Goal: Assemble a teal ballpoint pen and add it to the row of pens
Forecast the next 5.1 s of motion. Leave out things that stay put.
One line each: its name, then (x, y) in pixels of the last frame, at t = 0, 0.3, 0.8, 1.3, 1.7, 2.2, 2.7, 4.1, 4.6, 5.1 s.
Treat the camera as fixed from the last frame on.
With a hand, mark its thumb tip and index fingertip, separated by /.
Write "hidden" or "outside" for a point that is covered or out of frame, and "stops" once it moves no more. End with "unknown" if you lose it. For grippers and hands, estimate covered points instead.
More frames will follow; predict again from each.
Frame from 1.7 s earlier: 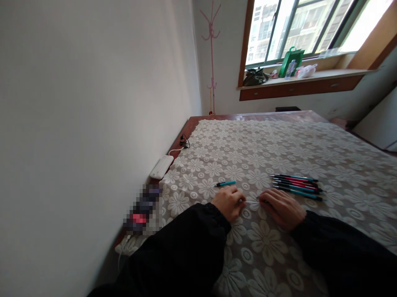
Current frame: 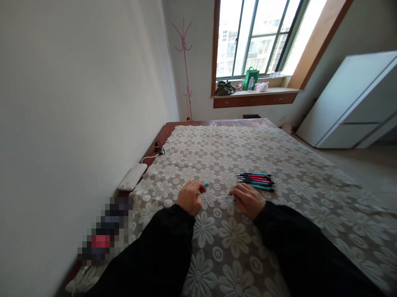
teal pen barrel: (205, 186) (202, 186) (207, 194) (207, 194) (207, 193) (208, 192) hidden hidden (205, 198) (202, 189)
thin white ink refill: (223, 196) (225, 193) (226, 194) (226, 193) (228, 190) (225, 190) (226, 189) (225, 193) (224, 195) (222, 197)
left hand: (195, 195)/(204, 193) (198, 192)/(204, 182) (204, 195)/(208, 194) (206, 195)/(210, 193) (205, 193)/(209, 193) (206, 193)/(209, 192) (197, 199)/(210, 194) (215, 202)/(218, 203) (206, 190)/(211, 192) (209, 193)/(209, 193)
right hand: (234, 194)/(229, 197) (234, 193)/(229, 194) (236, 193)/(232, 195) (235, 192)/(232, 194) (239, 189)/(235, 190) (238, 190)/(234, 190) (239, 189)/(234, 189) (237, 192)/(233, 192) stops

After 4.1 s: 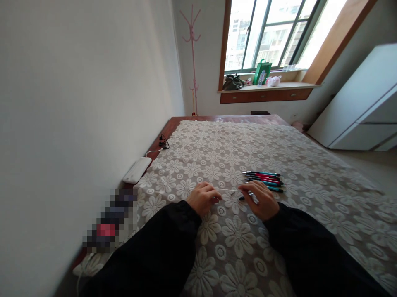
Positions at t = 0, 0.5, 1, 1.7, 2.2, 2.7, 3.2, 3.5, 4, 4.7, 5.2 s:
teal pen barrel: hidden (210, 195) (207, 186) (207, 186) (207, 186) (207, 186) (207, 186) (207, 186) (211, 191) (223, 197) (222, 198)
thin white ink refill: (231, 191) (229, 193) (228, 195) (228, 193) (227, 195) (228, 199) (225, 201) (226, 202) (230, 199) (228, 198) hidden
left hand: (219, 200)/(222, 200) (212, 186)/(216, 189) (214, 189)/(214, 189) (217, 192)/(218, 189) (216, 193)/(215, 192) (223, 200)/(222, 198) (229, 207)/(226, 192) (229, 207)/(227, 194) (208, 194)/(212, 192) (219, 200)/(224, 199) (218, 201)/(224, 200)
right hand: (244, 190)/(239, 191) (242, 191)/(238, 191) (242, 191)/(239, 193) (241, 194)/(237, 196) (240, 198)/(236, 199) (236, 201)/(231, 202) (234, 206)/(222, 203) (235, 204)/(225, 204) (239, 198)/(229, 198) (233, 199)/(225, 197) (227, 207)/(231, 194)

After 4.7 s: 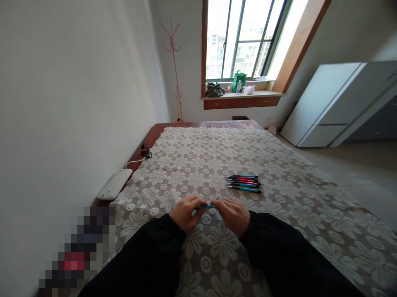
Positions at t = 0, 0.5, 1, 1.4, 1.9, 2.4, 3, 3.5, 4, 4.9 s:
teal pen barrel: (205, 206) (204, 208) (193, 196) (196, 199) (197, 198) (203, 199) stops
left hand: (203, 209)/(208, 207) (203, 210)/(208, 209) (195, 196)/(197, 195) (198, 201)/(201, 200) (201, 198)/(203, 196) (202, 202)/(210, 198) (202, 202)/(208, 199) (203, 202)/(207, 196) (203, 202)/(207, 196) (203, 203)/(208, 201)
right hand: (216, 206)/(209, 205) (211, 216)/(215, 202) (228, 194)/(225, 193) (217, 202)/(217, 203) (223, 190)/(222, 190) (222, 192)/(222, 193) (220, 196)/(219, 196) (220, 195)/(220, 195) (221, 195)/(220, 194) (216, 199)/(218, 198)

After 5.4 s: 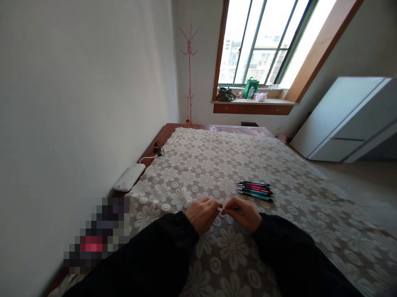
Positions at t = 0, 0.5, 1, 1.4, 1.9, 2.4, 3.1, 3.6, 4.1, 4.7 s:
black pen grip section: (237, 207) (237, 207) (236, 199) (234, 203) (234, 203) (230, 206) (226, 208) (227, 207) (223, 210) (223, 208)
left hand: (218, 212)/(222, 209) (214, 205)/(216, 205) (212, 205)/(212, 205) (211, 203)/(212, 205) (211, 204)/(212, 206) (213, 206)/(213, 208) (210, 212)/(223, 205) (214, 208)/(217, 208) stops
right hand: (224, 211)/(226, 212) (226, 212)/(224, 201) (235, 202)/(232, 201) (233, 205)/(231, 203) (230, 205)/(229, 204) (226, 208)/(226, 207) (228, 209)/(226, 208) (227, 207)/(226, 206) (227, 210)/(227, 214) (230, 208)/(227, 210)

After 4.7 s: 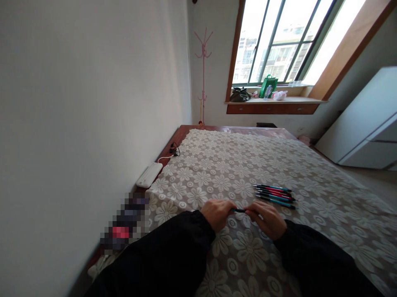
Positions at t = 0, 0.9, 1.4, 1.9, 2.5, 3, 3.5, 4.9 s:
teal pen barrel: (233, 210) (233, 209) (234, 210) (236, 210) (235, 209) (236, 205) (235, 208) (241, 204)
black pen grip section: (241, 210) (240, 210) (242, 212) (242, 212) (243, 211) (247, 205) (246, 209) hidden
left hand: (233, 212)/(236, 211) (232, 211)/(235, 209) (233, 213)/(235, 210) (236, 213)/(234, 211) (234, 211)/(232, 211) (231, 205)/(228, 207) (232, 208)/(229, 206) (231, 207)/(237, 200)
right hand: (247, 211)/(245, 213) (247, 210)/(245, 212) (244, 215)/(247, 217) (246, 213)/(253, 221) (247, 212)/(254, 221) (249, 208)/(247, 208) (248, 209)/(250, 214) (247, 210)/(242, 203)

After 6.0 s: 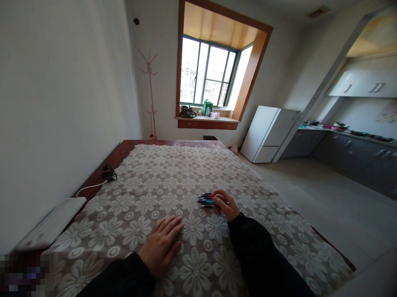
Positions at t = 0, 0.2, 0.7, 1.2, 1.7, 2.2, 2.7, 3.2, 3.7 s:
teal pen barrel: (222, 200) (219, 204) (219, 207) (216, 206) (214, 207) (214, 207) (213, 207) (217, 208) (217, 208)
right hand: (214, 196)/(209, 198) (211, 206)/(210, 205) (217, 209)/(216, 210) (224, 207)/(220, 204) (219, 204)/(216, 203) (216, 208)/(216, 207) (216, 208)/(216, 211) (213, 210)/(218, 190) (238, 183)/(227, 181)

